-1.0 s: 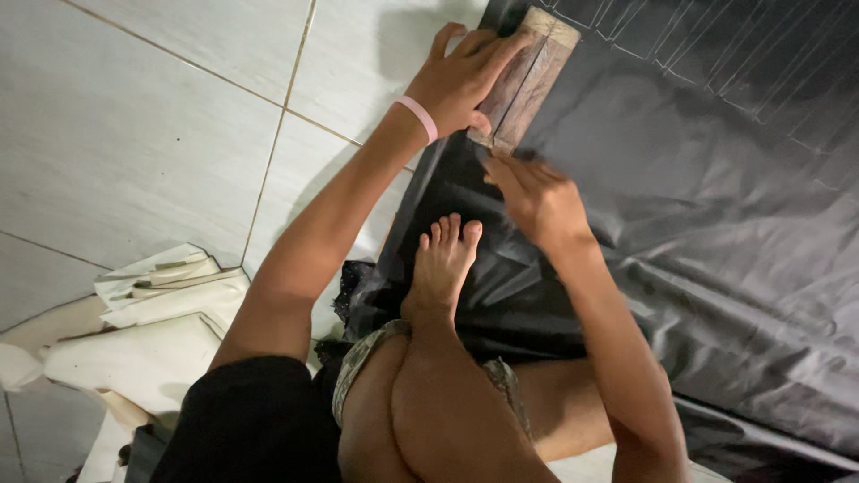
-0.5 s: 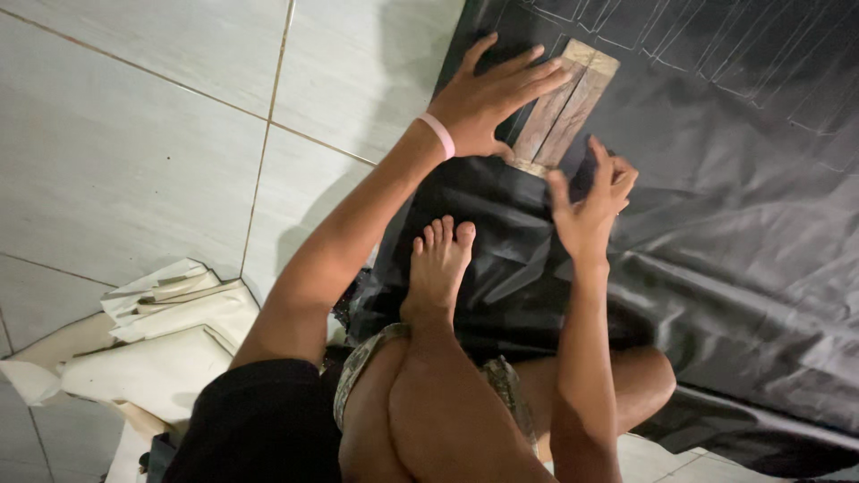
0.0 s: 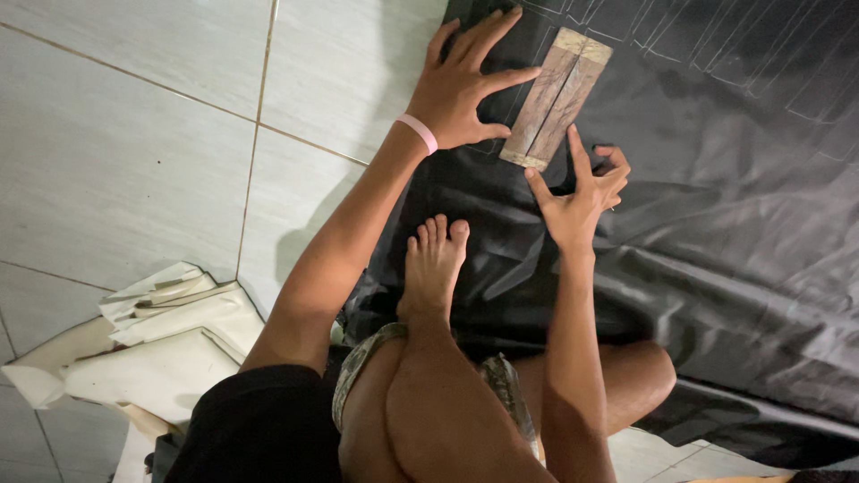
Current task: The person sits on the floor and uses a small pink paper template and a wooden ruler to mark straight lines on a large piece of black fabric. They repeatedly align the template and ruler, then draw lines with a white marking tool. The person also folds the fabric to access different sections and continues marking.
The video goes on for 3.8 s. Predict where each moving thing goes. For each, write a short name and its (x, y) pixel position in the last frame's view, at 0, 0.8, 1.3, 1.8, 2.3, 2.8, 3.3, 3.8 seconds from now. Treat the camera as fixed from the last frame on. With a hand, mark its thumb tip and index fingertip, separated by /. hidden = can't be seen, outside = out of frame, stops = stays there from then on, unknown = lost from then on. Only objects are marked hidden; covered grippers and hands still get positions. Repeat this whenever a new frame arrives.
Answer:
left hand: (506, 133)/(536, 75) (503, 142)/(538, 76) (521, 145)/(576, 101) (512, 153)/(572, 106) (507, 149)/(563, 112) (553, 117)/(567, 93) (531, 109)/(562, 91) (504, 146)/(572, 52)
right hand: (523, 174)/(572, 132) (523, 174)/(571, 132) (651, 122)/(646, 107) (544, 135)/(528, 132) (627, 54)/(612, 55) (601, 145)/(594, 118) (547, 198)/(529, 183) (583, 136)/(576, 102)

